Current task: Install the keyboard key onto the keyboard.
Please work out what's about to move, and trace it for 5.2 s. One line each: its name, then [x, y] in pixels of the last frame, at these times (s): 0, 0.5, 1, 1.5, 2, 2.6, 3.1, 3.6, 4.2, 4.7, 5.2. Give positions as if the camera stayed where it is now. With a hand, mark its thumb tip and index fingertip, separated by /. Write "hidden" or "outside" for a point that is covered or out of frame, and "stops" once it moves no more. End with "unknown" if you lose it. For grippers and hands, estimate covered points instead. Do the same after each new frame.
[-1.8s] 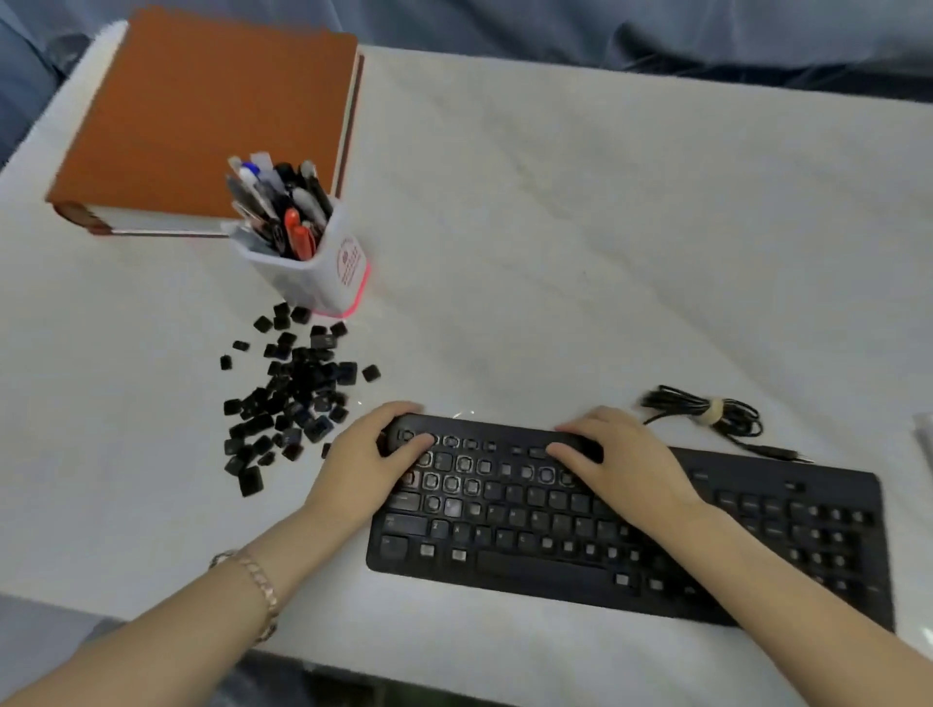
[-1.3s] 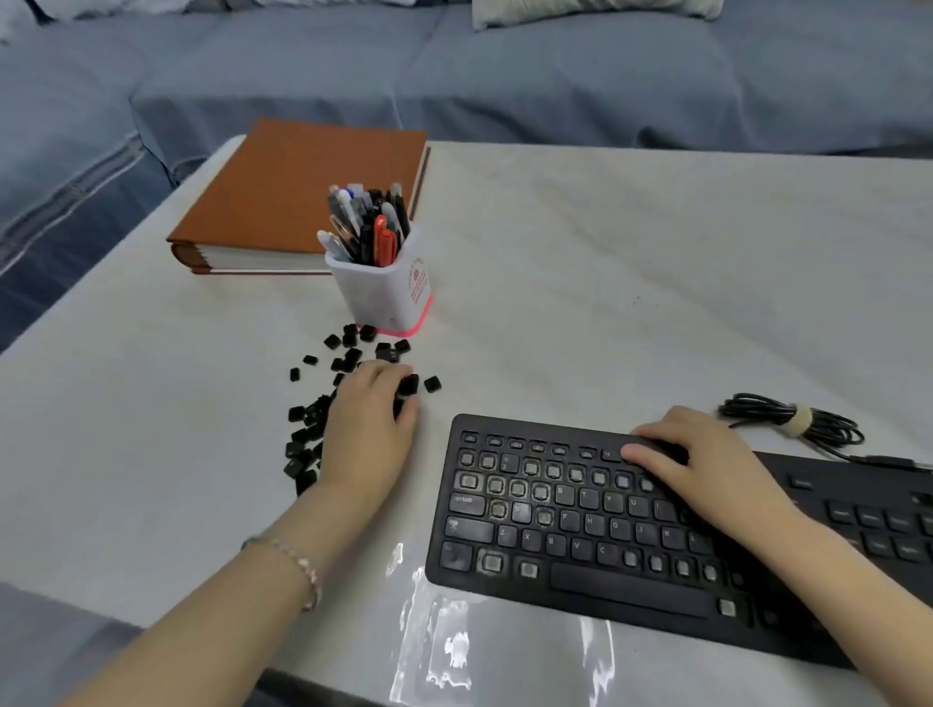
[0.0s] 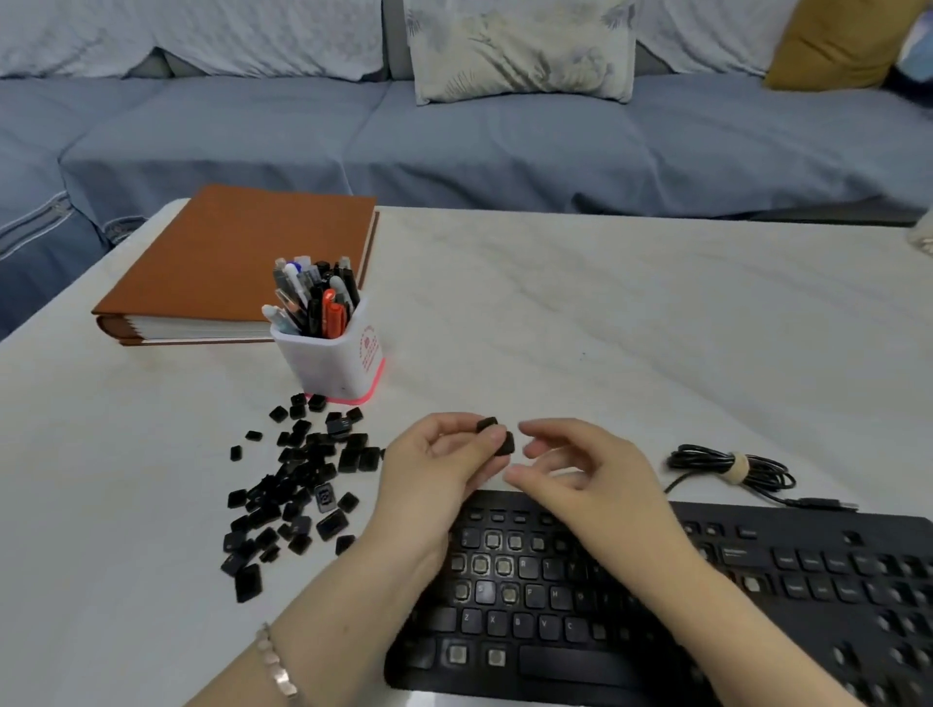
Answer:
small black keycap: [504, 443] [570, 456] [584, 485] [721, 514] [655, 544] [634, 546] stops
small black keycap: [487, 426] [533, 437] [525, 482] [533, 529] [521, 532] [521, 537] [523, 541] [527, 542] [523, 536] [505, 558] [501, 554]
left hand: [501, 431]/[489, 422] [532, 441]/[543, 441] [522, 474]/[542, 469] [550, 545]/[541, 531] [536, 546]/[531, 526] [537, 549]/[527, 536] [540, 556]/[529, 540] [538, 556]/[531, 544] [535, 548]/[529, 536] [519, 573]/[515, 559] [514, 568]/[508, 555]
right hand: [501, 470]/[510, 430] [546, 482]/[556, 444] [565, 506]/[561, 472] [708, 528]/[703, 506] [653, 557]/[640, 533] [631, 548]/[614, 525] [635, 553]/[624, 534] [644, 562]/[639, 555] [622, 548]/[616, 547] [636, 544]/[627, 537] [636, 550]/[624, 537]

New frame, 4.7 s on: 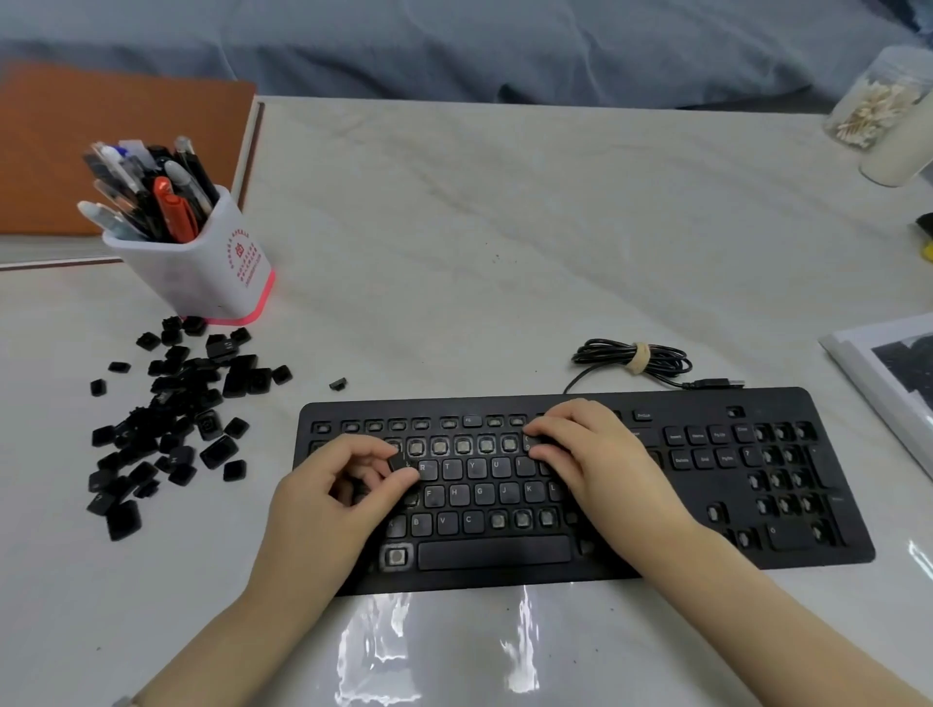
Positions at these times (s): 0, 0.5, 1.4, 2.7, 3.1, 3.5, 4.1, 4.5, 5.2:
small black keycap: [534, 442] [537, 439] hidden [550, 419] [539, 429] [552, 439] [652, 444] [628, 436] [633, 426]
small black keycap: [397, 462] [394, 459] [407, 481] hidden hidden hidden hidden hidden hidden
left hand: [414, 476]/[406, 462] [411, 472]/[400, 459] [421, 493]/[413, 461] [422, 457]/[381, 409] [423, 457]/[379, 409] [423, 457]/[379, 409] [468, 452]/[451, 406] stops
right hand: [534, 436]/[530, 431] [538, 443]/[527, 432] [536, 451]/[532, 432] [526, 437]/[536, 412] [508, 454]/[528, 423] [527, 460]/[542, 432] [623, 463]/[645, 441] [609, 452]/[611, 426] [608, 443]/[609, 412]

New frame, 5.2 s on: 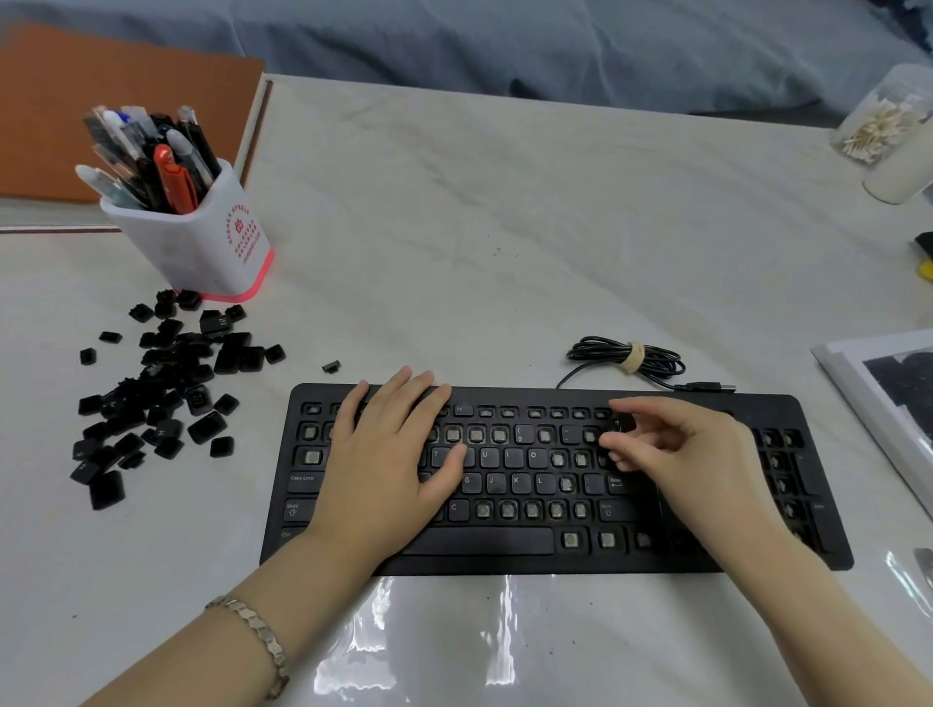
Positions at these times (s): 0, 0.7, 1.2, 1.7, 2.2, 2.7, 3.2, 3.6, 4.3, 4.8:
small black keycap: [622, 423] [594, 432] [597, 435] [601, 434] [597, 435] [597, 510] [587, 513] [589, 510] [585, 511] hidden
left hand: [456, 441]/[445, 392] [456, 440]/[444, 391] [455, 439]/[444, 391] [456, 440]/[444, 392] [456, 440]/[442, 393] [456, 439]/[441, 391] [456, 439]/[441, 391] [456, 439]/[441, 391] [453, 440]/[442, 392] [370, 423]/[382, 384]
right hand: [597, 439]/[600, 408] [584, 442]/[585, 399] [586, 450]/[584, 411] [597, 446]/[592, 412] [595, 442]/[592, 420] [596, 510]/[587, 488] [590, 514]/[581, 498] [591, 508]/[585, 494] [586, 509]/[587, 482] [524, 467]/[518, 470]

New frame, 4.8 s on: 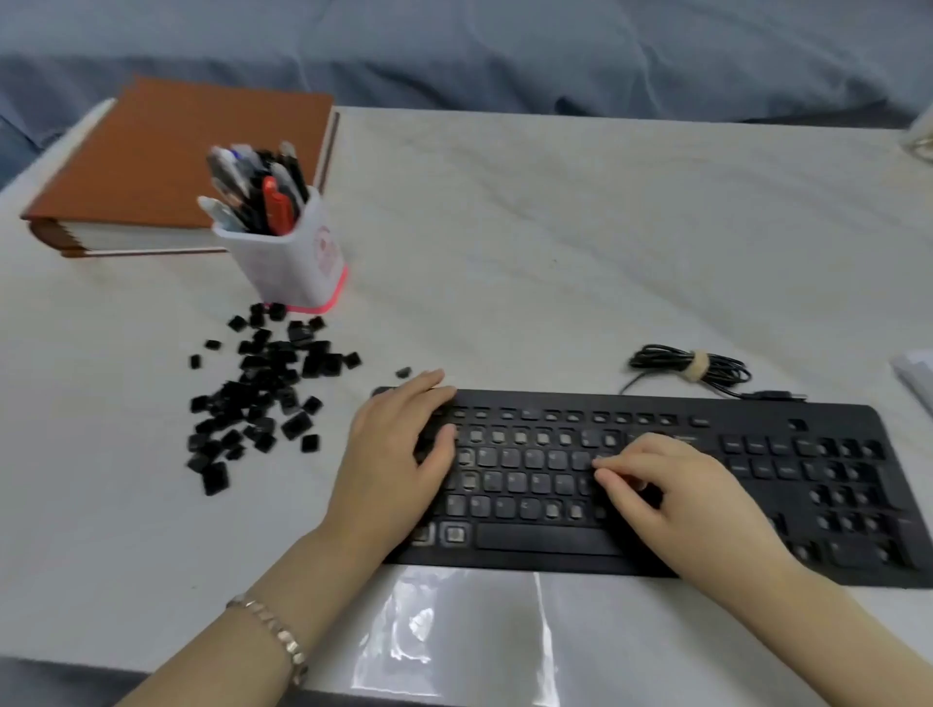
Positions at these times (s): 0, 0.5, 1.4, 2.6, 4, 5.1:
wide black keycap: [296, 426] [296, 426] [366, 410] [414, 444] [451, 535] [453, 534]
small black keycap: [312, 405] [311, 405] hidden hidden hidden [515, 446]
left hand: [449, 423]/[456, 388] [306, 445]/[296, 430] [365, 423]/[376, 382] [391, 442]/[395, 426] [469, 531]/[371, 416] [435, 476]/[404, 416]
right hand: [594, 469]/[587, 473] [330, 413]/[307, 390] [390, 416]/[374, 406] [411, 460]/[405, 422] [510, 481]/[485, 446] [516, 451]/[498, 430]

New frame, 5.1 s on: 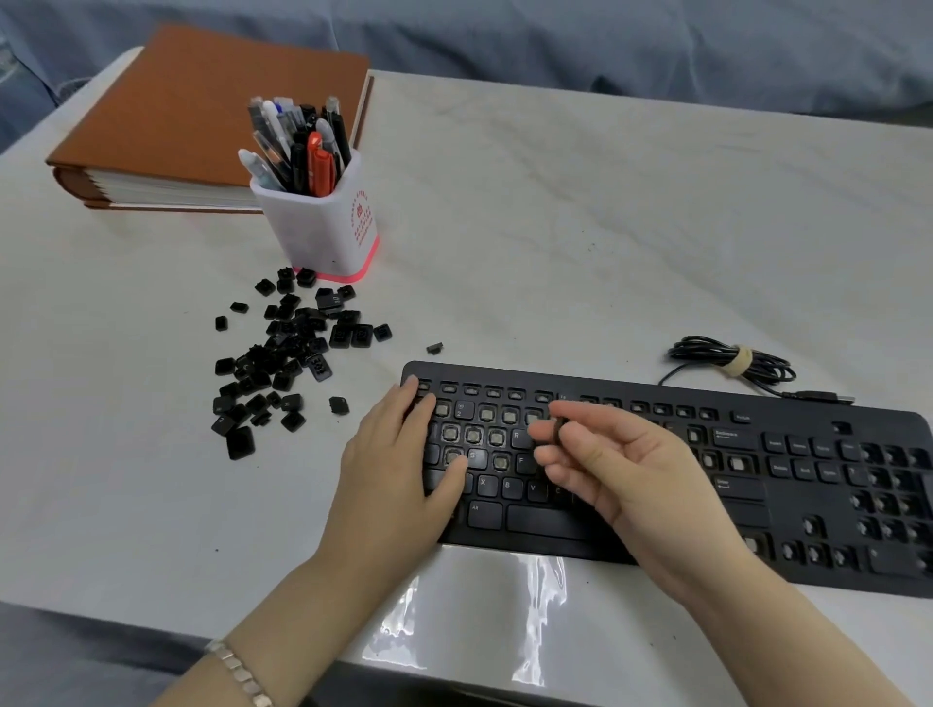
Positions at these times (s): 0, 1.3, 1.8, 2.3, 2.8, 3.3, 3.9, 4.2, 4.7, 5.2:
small black keycap: [560, 429] hidden [715, 462] [652, 498] [641, 501] [637, 500] [639, 504] [636, 505] [638, 505] hidden
left hand: [468, 455]/[434, 392] [458, 453]/[442, 411] [543, 461]/[530, 409] [541, 461]/[528, 408] [540, 461]/[529, 409] [529, 454]/[527, 407] [529, 454]/[528, 407] [529, 454]/[528, 407] [528, 455]/[532, 408] [265, 438]/[243, 407]
right hand: [566, 433]/[543, 411] [620, 442]/[610, 418] [714, 473]/[708, 454] [644, 514]/[647, 493] [638, 517]/[624, 491] [641, 504]/[627, 497] [639, 518]/[628, 496] [642, 509]/[635, 495] [640, 503]/[638, 516] [351, 412]/[345, 374]

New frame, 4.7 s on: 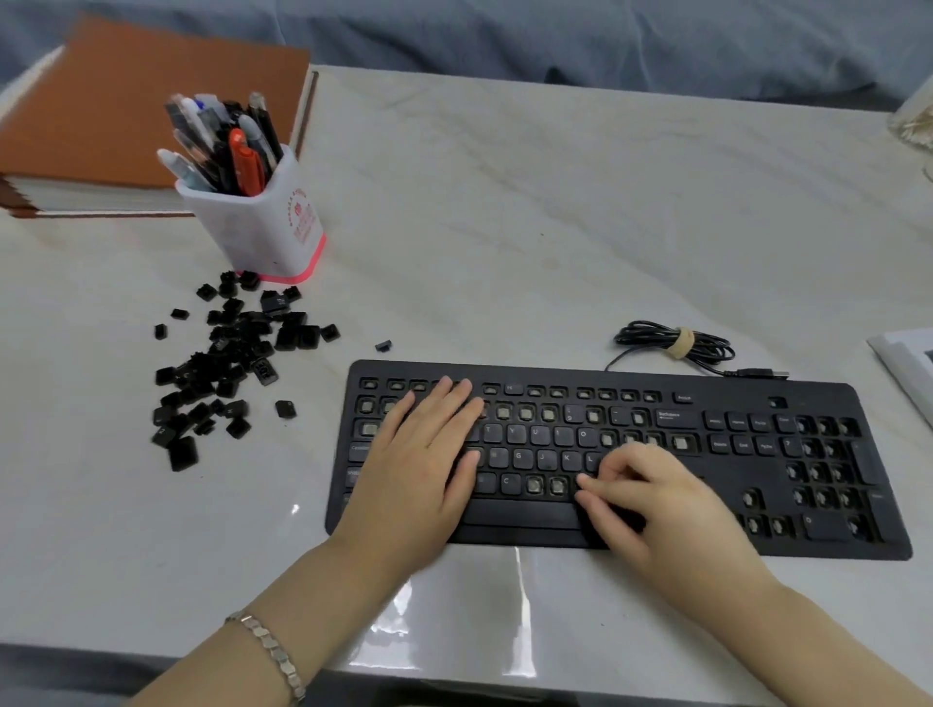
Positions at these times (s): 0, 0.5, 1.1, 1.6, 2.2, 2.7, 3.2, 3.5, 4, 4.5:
large black keycap: [182, 453] [168, 457] [155, 461] [236, 438] [345, 407] [376, 412] hidden hidden hidden hidden
small black keycap: [286, 410] [286, 410] [272, 415] [291, 356] [509, 387] [488, 385] [465, 384] [463, 395] hidden hidden
small black keycap: hidden hidden hidden hidden hidden hidden [381, 388] [397, 394] [443, 411] [419, 429]
left hand: [472, 446]/[478, 400] [204, 447]/[181, 417] [191, 451]/[183, 406] [215, 408]/[196, 379] [405, 400]/[412, 383] [446, 416]/[459, 388] [375, 396]/[372, 390] [387, 400]/[383, 409] [341, 397]/[338, 368] [370, 423]/[357, 367]
right hand: [580, 486]/[583, 499] [289, 415]/[283, 377] [240, 418]/[239, 394] [283, 346]/[271, 334] [490, 362]/[473, 361] [436, 380]/[448, 416] [383, 400]/[388, 375] [385, 411]/[384, 387] [437, 420]/[430, 404] [412, 433]/[402, 413]

